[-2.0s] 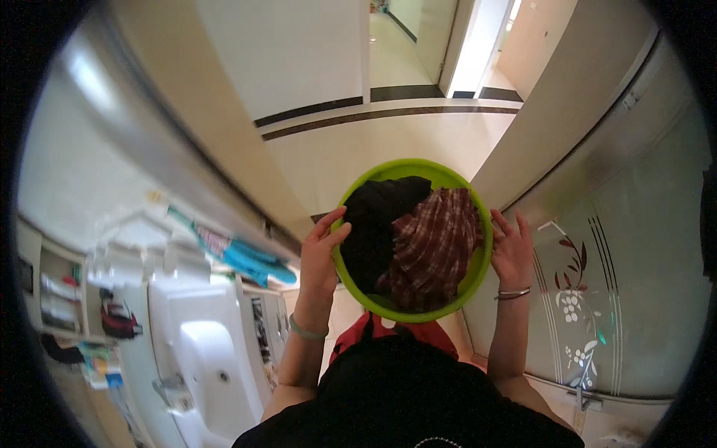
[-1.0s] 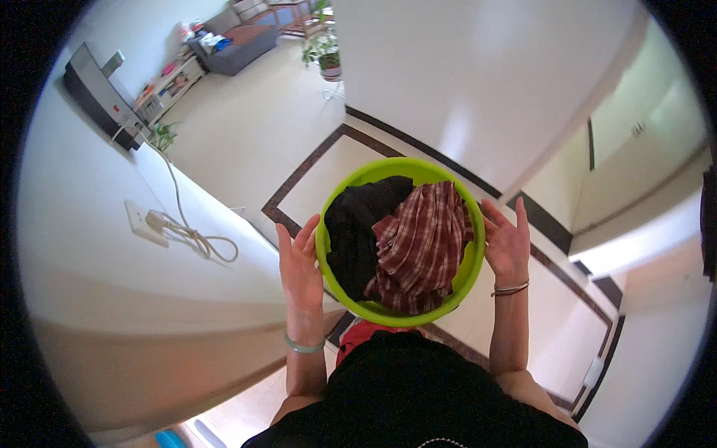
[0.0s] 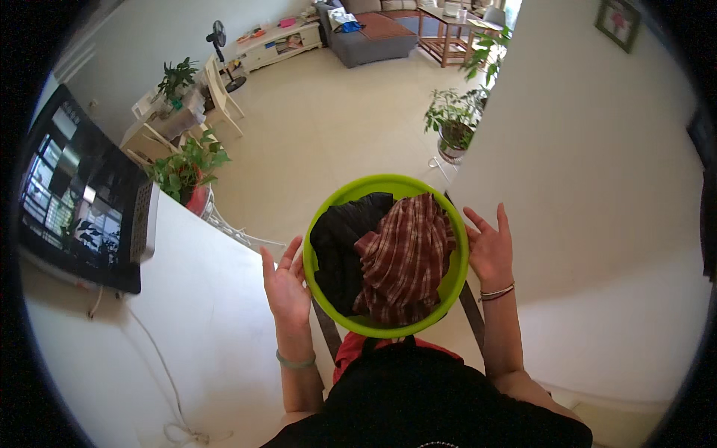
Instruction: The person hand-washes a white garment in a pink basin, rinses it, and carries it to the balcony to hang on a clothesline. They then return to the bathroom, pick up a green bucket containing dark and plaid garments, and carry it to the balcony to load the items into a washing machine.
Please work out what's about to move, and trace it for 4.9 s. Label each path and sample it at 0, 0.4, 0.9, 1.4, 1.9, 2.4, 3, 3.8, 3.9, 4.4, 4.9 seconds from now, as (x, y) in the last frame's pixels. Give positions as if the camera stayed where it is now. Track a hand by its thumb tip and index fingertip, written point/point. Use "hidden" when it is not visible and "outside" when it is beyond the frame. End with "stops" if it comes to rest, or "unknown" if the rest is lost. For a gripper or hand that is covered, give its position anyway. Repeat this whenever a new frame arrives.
green plastic bucket: (385, 256) (362, 138) (376, 59) (405, 34) (454, 43) (489, 39) (513, 37) (524, 29) (526, 28) (531, 25) (534, 24)
red plaid garment: (404, 261) (376, 140) (385, 61) (411, 36) (459, 45) (493, 41) (517, 40) (527, 31) (529, 30) (533, 27) (536, 25)
black garment: (341, 244) (331, 129) (355, 52) (391, 28) (444, 35) (481, 32) (507, 32) (519, 25) (521, 24) (525, 22) (529, 20)
left hand: (262, 247)/(300, 239) (276, 122)/(303, 129) (317, 46)/(334, 56) (377, 21)/(379, 25) (433, 27)/(435, 31) (472, 22)/(474, 27) (501, 24)/(502, 28) (514, 18)/(515, 21) (516, 17)/(517, 20) (520, 16)/(520, 19) (525, 15)/(525, 18)
right hand: (501, 205)/(466, 211) (454, 115)/(429, 123) (440, 54)/(422, 60) (456, 37)/(443, 40) (494, 53)/(485, 56) (522, 52)/(515, 54) (540, 51)/(534, 52) (546, 40)/(541, 40) (547, 38)/(542, 39) (549, 33)/(545, 34) (550, 32)/(547, 32)

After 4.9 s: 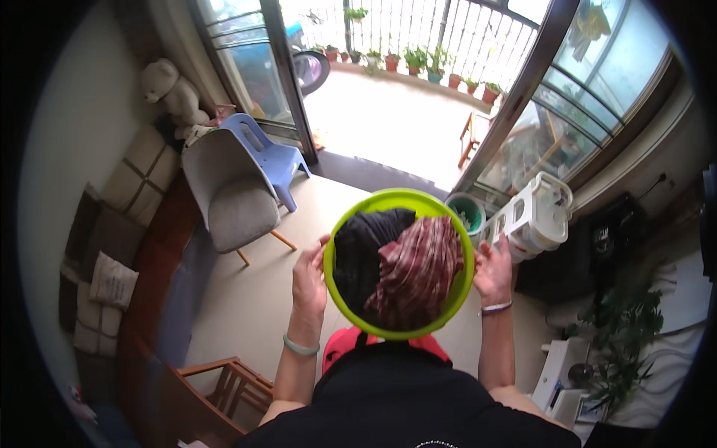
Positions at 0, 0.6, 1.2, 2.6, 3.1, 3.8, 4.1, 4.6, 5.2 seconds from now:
green plastic bucket: (399, 264) (406, 131) (416, 110) (394, 56) (386, 54) (374, 58) (369, 58) (366, 58) (352, 65)
red plaid garment: (417, 272) (417, 144) (428, 123) (404, 64) (396, 59) (384, 62) (379, 61) (376, 61) (360, 67)
black garment: (361, 250) (376, 127) (392, 109) (381, 61) (375, 60) (365, 65) (362, 64) (359, 66) (347, 76)
left hand: (314, 245)/(328, 235) (333, 123)/(344, 129) (361, 96)/(371, 104) (364, 52)/(367, 54) (362, 52)/(363, 55) (348, 56)/(345, 63) (344, 56)/(339, 66) (343, 61)/(341, 71) (339, 80)/(338, 88)
right hand: (504, 232)/(483, 242) (480, 127)/(465, 137) (482, 115)/(470, 120) (433, 60)/(430, 65) (418, 54)/(416, 58) (404, 59)/(403, 62) (400, 57)/(399, 60) (391, 54)/(390, 57) (362, 55)/(364, 57)

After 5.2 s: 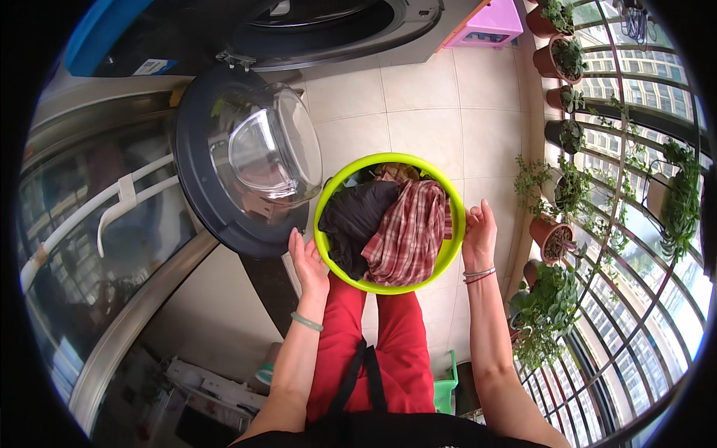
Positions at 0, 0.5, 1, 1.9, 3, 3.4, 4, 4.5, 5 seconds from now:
green plastic bucket: (389, 224) (381, 182) (367, 156) (359, 161) stops
red plaid garment: (408, 233) (400, 183) (383, 154) (373, 154) (360, 140) stops
black garment: (353, 220) (350, 183) (339, 162) (334, 168) (325, 156) stops
round washing machine door: (247, 160) (226, 156) stops
left hand: (297, 236)/(300, 227) (314, 210)/(321, 206) (318, 187)/(319, 180) (323, 191)/(321, 189) (375, 180)/(369, 175) (345, 172)/(360, 169) (404, 309)/(396, 310) (399, 320)/(393, 322) (413, 402)/(405, 401)
right hand: (485, 200)/(473, 214) (466, 137)/(457, 153) (433, 107)/(430, 120) (410, 113)/(406, 120) (386, 168)/(388, 166) (398, 159)/(385, 177) (427, 300)/(437, 297) (436, 308)/(441, 305) (457, 362)/(459, 357)

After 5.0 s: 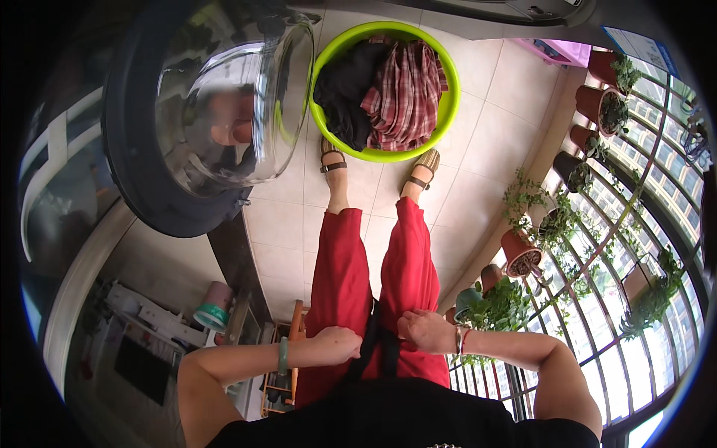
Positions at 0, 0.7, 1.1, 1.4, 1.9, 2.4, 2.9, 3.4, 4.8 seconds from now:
red plaid garment: (403, 95) (403, 95) (417, 106) (433, 115) (412, 124) (402, 146) (400, 119) (440, 80) outside
black garment: (345, 92) (345, 92) (345, 92) (345, 92) (345, 92) (345, 92) (345, 92) (345, 92) (444, 110)
left hand: (358, 354)/(351, 350) (404, 141)/(410, 115) (400, 114)/(409, 84) (409, 86)/(413, 51) (419, 93)/(419, 60) (431, 139)/(437, 123) (463, 211)/(472, 208) (418, 57)/(414, 39) (433, 84)/(418, 17)
right hand: (403, 333)/(405, 327) (419, 157)/(416, 150) (455, 90)/(442, 45) (461, 95)/(446, 59) (442, 133)/(445, 97) (436, 143)/(470, 76) (450, 117)/(448, 92) (476, 42)/(467, 13) (533, 89)/(509, 54)

